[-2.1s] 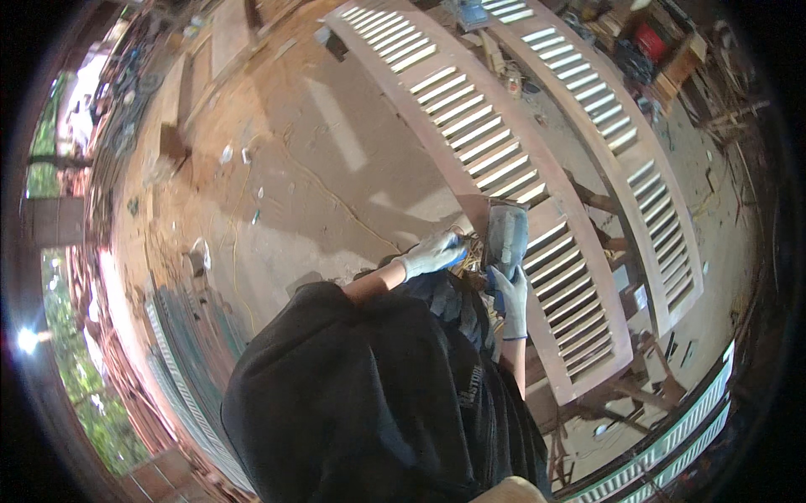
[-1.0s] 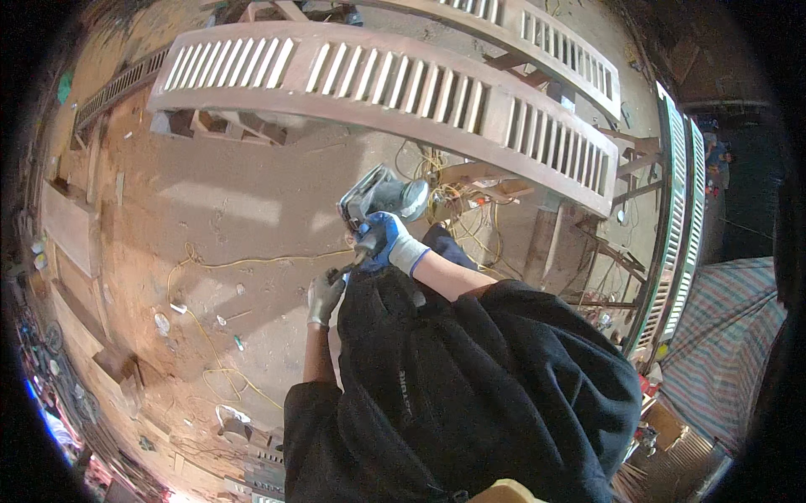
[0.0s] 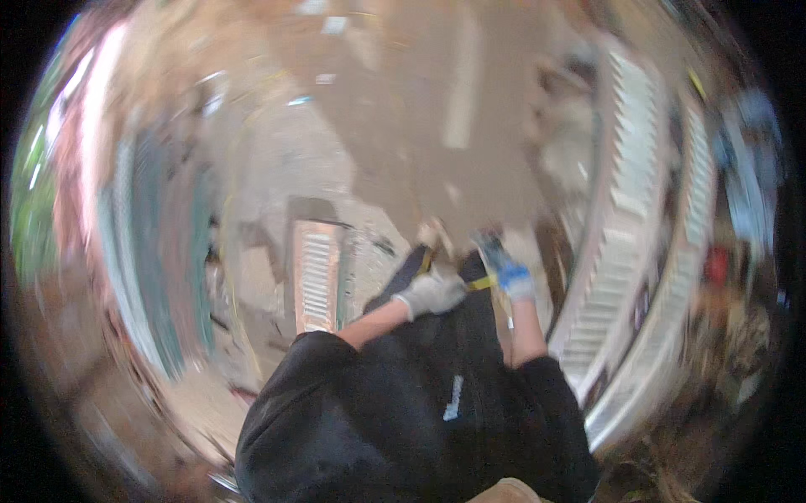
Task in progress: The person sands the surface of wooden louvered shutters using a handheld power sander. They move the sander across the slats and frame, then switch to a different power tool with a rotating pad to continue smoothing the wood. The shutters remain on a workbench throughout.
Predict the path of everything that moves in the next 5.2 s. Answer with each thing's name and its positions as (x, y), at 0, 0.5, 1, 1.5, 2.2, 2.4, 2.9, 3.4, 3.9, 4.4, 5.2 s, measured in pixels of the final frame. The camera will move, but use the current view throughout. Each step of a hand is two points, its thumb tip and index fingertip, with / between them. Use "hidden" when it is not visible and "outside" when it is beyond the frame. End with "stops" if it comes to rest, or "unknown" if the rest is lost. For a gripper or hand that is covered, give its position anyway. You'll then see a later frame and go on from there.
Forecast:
grey handheld power sander: (491, 249) (521, 230) (538, 224) (525, 235) (525, 251) (522, 248) (535, 254) stops
yellow power cord: (480, 284) (457, 244) (456, 251) (480, 259) (467, 268) (466, 260) (483, 203) stops
red drill with round sanding pad: hidden hidden hidden hidden hidden hidden hidden (414, 320) (414, 320) (409, 316) (368, 410)
left hand: (463, 296)/(456, 295) (522, 282)/(521, 263) (414, 284)/(415, 284) (406, 310)/(402, 311) (395, 298)/(396, 302) (395, 290)/(393, 293) (394, 237)/(396, 234) (427, 246)/(437, 230) (522, 382)/(540, 404) (561, 362)/(578, 386) (523, 380)/(541, 399)
right hand: (500, 269)/(499, 265) (535, 248)/(537, 255) (541, 230)/(541, 229) (561, 257)/(558, 261) (550, 277)/(547, 279) (550, 263)/(544, 261) (496, 311)/(492, 309) (383, 364)/(378, 363) (393, 353)/(388, 349) (418, 351)/(417, 352) (356, 438)/(354, 433)

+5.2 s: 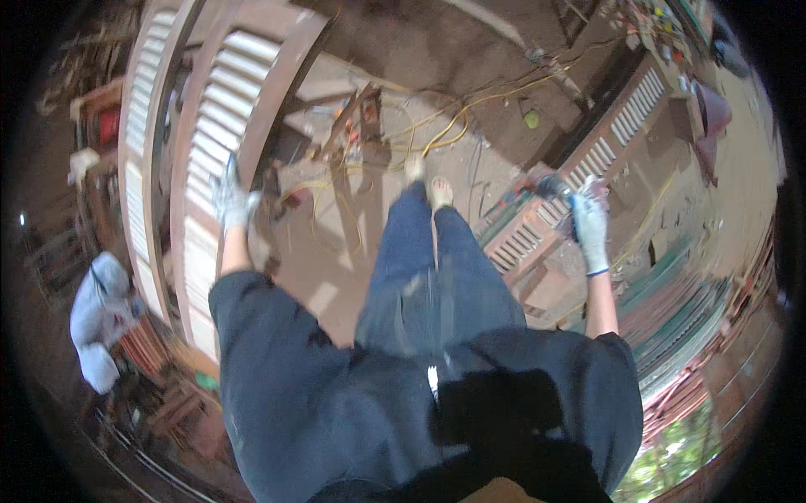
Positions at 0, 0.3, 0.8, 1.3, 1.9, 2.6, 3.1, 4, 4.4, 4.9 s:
red drill with round sanding pad: (526, 191) (592, 107) (301, 9) (334, 61) (375, 2) outside outside outside outside outside
left hand: (260, 190)/(230, 155) (295, 131)/(269, 112) outside (207, 57)/(250, 8) (264, 69)/(234, 26) outside outside outside (295, 6)/(298, 6) (329, 14)/(323, 23)
right hand: (576, 193)/(574, 191) (632, 155)/(634, 165) unknown

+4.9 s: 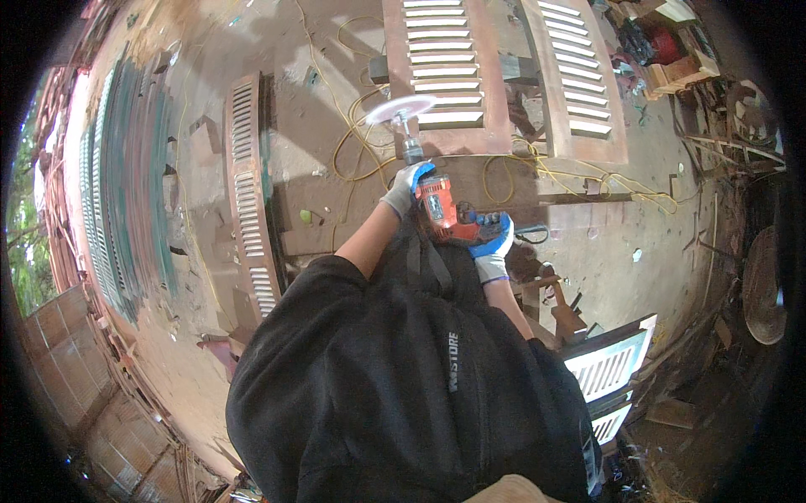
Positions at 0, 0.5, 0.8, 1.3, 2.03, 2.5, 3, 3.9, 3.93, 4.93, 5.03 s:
red drill with round sanding pad: (436, 204) (439, 203) (435, 200) (440, 200) (458, 207) (462, 206) (463, 212) (465, 209) (465, 208) (440, 193) (454, 199)
left hand: (431, 173)/(434, 164) (432, 166)/(438, 161) (427, 159)/(432, 161) (433, 163)/(437, 160) (459, 163)/(462, 171) (464, 166)/(466, 171) (460, 174)/(465, 173) (464, 162)/(465, 166) (465, 163)/(467, 166) (444, 147)/(447, 152) (451, 155)/(456, 160)
right hand: (507, 213)/(498, 221) (507, 216)/(497, 224) (502, 213)/(493, 221) (511, 213)/(501, 222) (526, 228)/(516, 230) (526, 230)/(515, 234) (526, 230)/(516, 235) (530, 228)/(520, 233) (531, 230)/(521, 236) (512, 217)/(500, 218) (525, 221)/(514, 222)

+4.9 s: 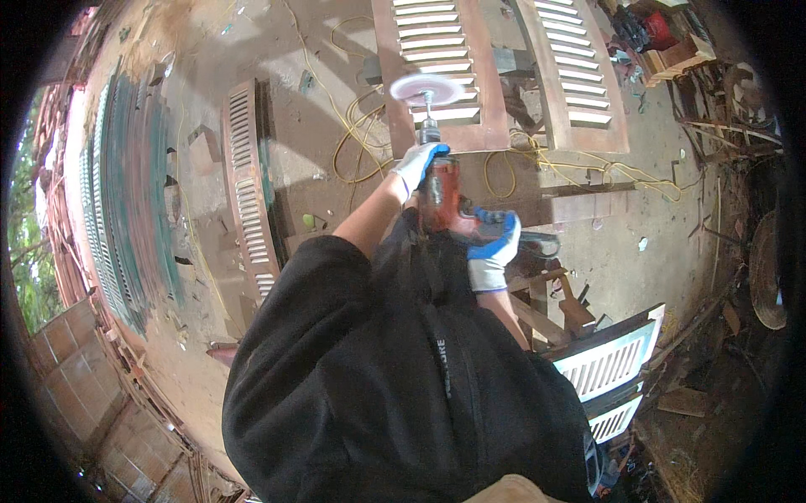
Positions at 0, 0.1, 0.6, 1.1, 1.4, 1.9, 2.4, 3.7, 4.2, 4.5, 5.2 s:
red drill with round sanding pad: (441, 192) (455, 198) (477, 211) (459, 210) (452, 209) (458, 192) (460, 184) (453, 187) (506, 164) (495, 175) (492, 182)
left hand: (442, 146)/(446, 150) (450, 153)/(455, 158) (477, 168)/(477, 173) (462, 163)/(463, 170) (453, 166)/(454, 172) (445, 142)/(449, 146) (460, 135)/(460, 139) (454, 143)/(455, 151) (494, 120)/(493, 128) (492, 129)/(489, 136) (495, 138)/(490, 146)
right hand: (514, 214)/(503, 215) (527, 217)/(517, 219) (542, 232)/(532, 236) (524, 228)/(515, 231) (523, 227)/(511, 231) (529, 204)/(518, 209) (532, 198)/(521, 202) (525, 196)/(514, 199) (582, 166)/(571, 169) (568, 192)/(555, 197) (555, 208)/(545, 213)

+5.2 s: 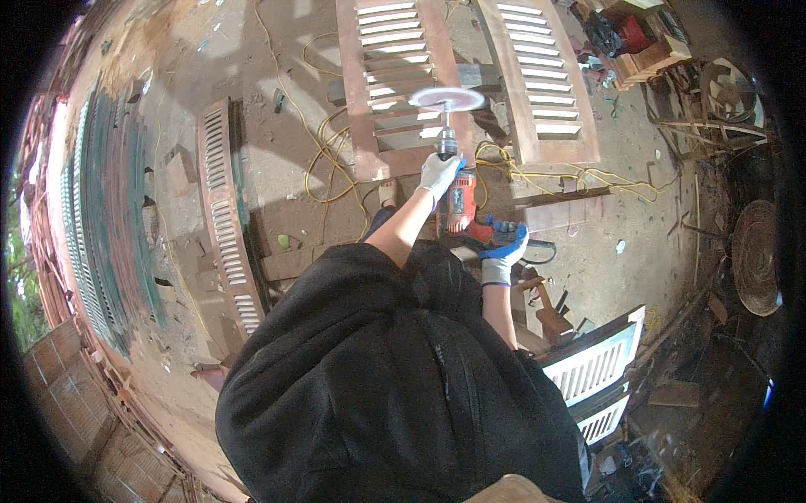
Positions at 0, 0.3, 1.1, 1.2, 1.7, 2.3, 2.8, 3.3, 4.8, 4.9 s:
red drill with round sanding pad: (458, 201) (460, 196) (459, 199) (458, 199) (456, 198) (458, 201) (450, 202) (397, 209) (431, 185) (424, 188)
left hand: (461, 157)/(457, 164) (467, 152)/(460, 158) (463, 154)/(457, 160) (464, 155)/(457, 161) (464, 154)/(458, 161) (460, 157)/(454, 162) (452, 155)/(447, 160) (386, 161)/(386, 166) (428, 140)/(437, 150) (422, 142)/(432, 151)
right hand: (524, 223)/(513, 229) (527, 224)/(515, 229) (525, 224)/(513, 230) (525, 225)/(513, 231) (523, 225)/(510, 230) (524, 223)/(511, 229) (521, 220)/(508, 228) (473, 206)/(459, 214) (511, 184)/(498, 189) (500, 185)/(489, 190)

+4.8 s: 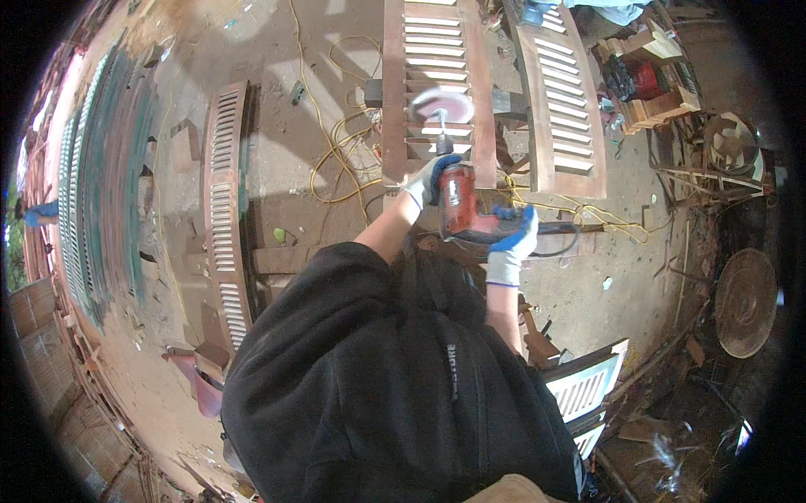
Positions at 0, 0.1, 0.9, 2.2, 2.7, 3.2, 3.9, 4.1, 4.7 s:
red drill with round sanding pad: (456, 199) (448, 200) (435, 199) (482, 195) (436, 203) (439, 205) (424, 198) (427, 198) (464, 201)
left hand: (458, 155)/(465, 166) (452, 156)/(460, 166) (440, 156)/(448, 165) (480, 151)/(479, 161) (441, 159)/(440, 172) (438, 162)/(439, 173) (418, 154)/(417, 163) (421, 153)/(420, 162) (469, 155)/(461, 162)
right hand: (531, 207)/(519, 211) (521, 207)/(511, 210) (504, 213)/(493, 214) (552, 214)/(541, 219) (505, 221)/(491, 223) (501, 223)/(490, 229) (494, 215)/(482, 223) (495, 216)/(484, 223) (528, 224)/(516, 230)

